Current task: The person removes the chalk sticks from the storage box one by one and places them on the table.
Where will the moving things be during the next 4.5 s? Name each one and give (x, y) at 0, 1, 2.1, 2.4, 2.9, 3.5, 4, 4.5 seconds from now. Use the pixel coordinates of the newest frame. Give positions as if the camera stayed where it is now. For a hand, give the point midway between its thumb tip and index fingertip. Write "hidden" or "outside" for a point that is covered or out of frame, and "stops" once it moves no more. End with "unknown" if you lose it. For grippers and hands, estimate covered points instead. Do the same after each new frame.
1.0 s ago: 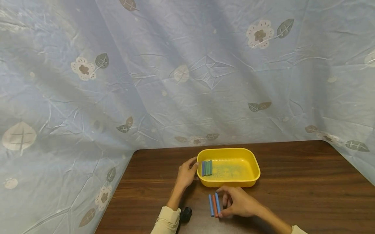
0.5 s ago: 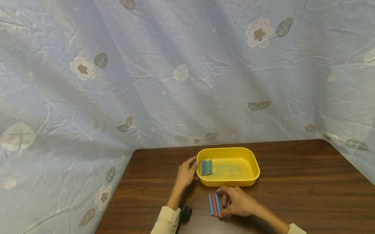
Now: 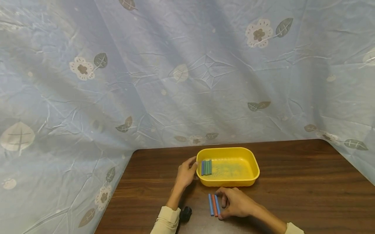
right hand: (216, 205) (215, 202) (213, 172) (215, 166) (215, 162) (214, 161) (210, 162) (209, 165)

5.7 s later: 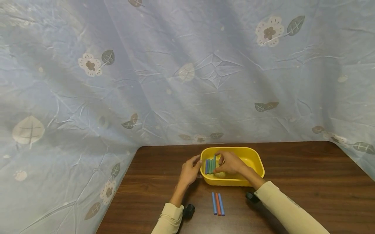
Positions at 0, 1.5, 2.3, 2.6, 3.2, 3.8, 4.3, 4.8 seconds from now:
dark green chalk stick: (214, 164) (218, 174) (221, 189) (222, 196) (225, 201) stops
right hand: (213, 162) (217, 173) (219, 188) (220, 194) (223, 200) (223, 203) stops

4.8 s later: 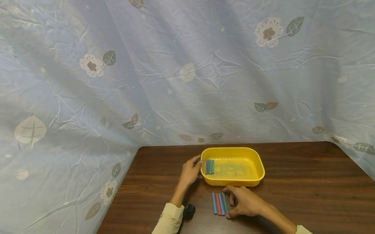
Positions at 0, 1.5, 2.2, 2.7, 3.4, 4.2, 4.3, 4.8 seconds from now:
right hand: (224, 203) (222, 182) (218, 170) (217, 164) (214, 162) (212, 165) stops

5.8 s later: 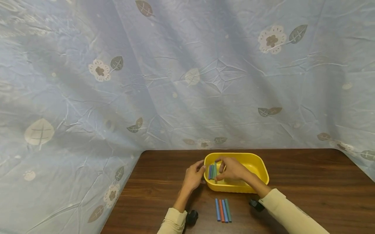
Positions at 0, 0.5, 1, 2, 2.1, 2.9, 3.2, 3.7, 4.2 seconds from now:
green chalk stick: (216, 171) (217, 175) (219, 184) (227, 202) (228, 204) (232, 209) (231, 210) (232, 210) (229, 207)
right hand: (214, 169) (216, 174) (217, 181) (225, 200) (225, 201) (230, 207) (230, 209) (230, 210) (224, 199)

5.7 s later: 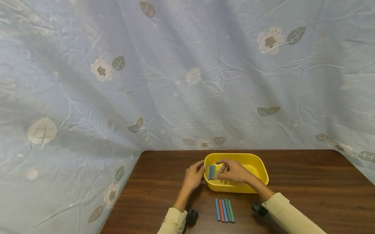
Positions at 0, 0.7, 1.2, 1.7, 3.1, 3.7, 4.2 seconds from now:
light green chalk stick: (214, 172) (214, 172) (214, 172) (214, 172) (218, 172) (223, 178) (226, 184)
right hand: (215, 169) (215, 171) (214, 171) (213, 172) (218, 171) (222, 176) (225, 182)

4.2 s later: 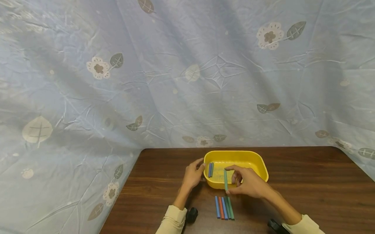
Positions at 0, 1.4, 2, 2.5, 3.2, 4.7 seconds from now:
light green chalk stick: (226, 181) (232, 205) (233, 208) stops
right hand: (224, 179) (231, 204) (232, 207) (232, 208) (232, 208) (218, 172)

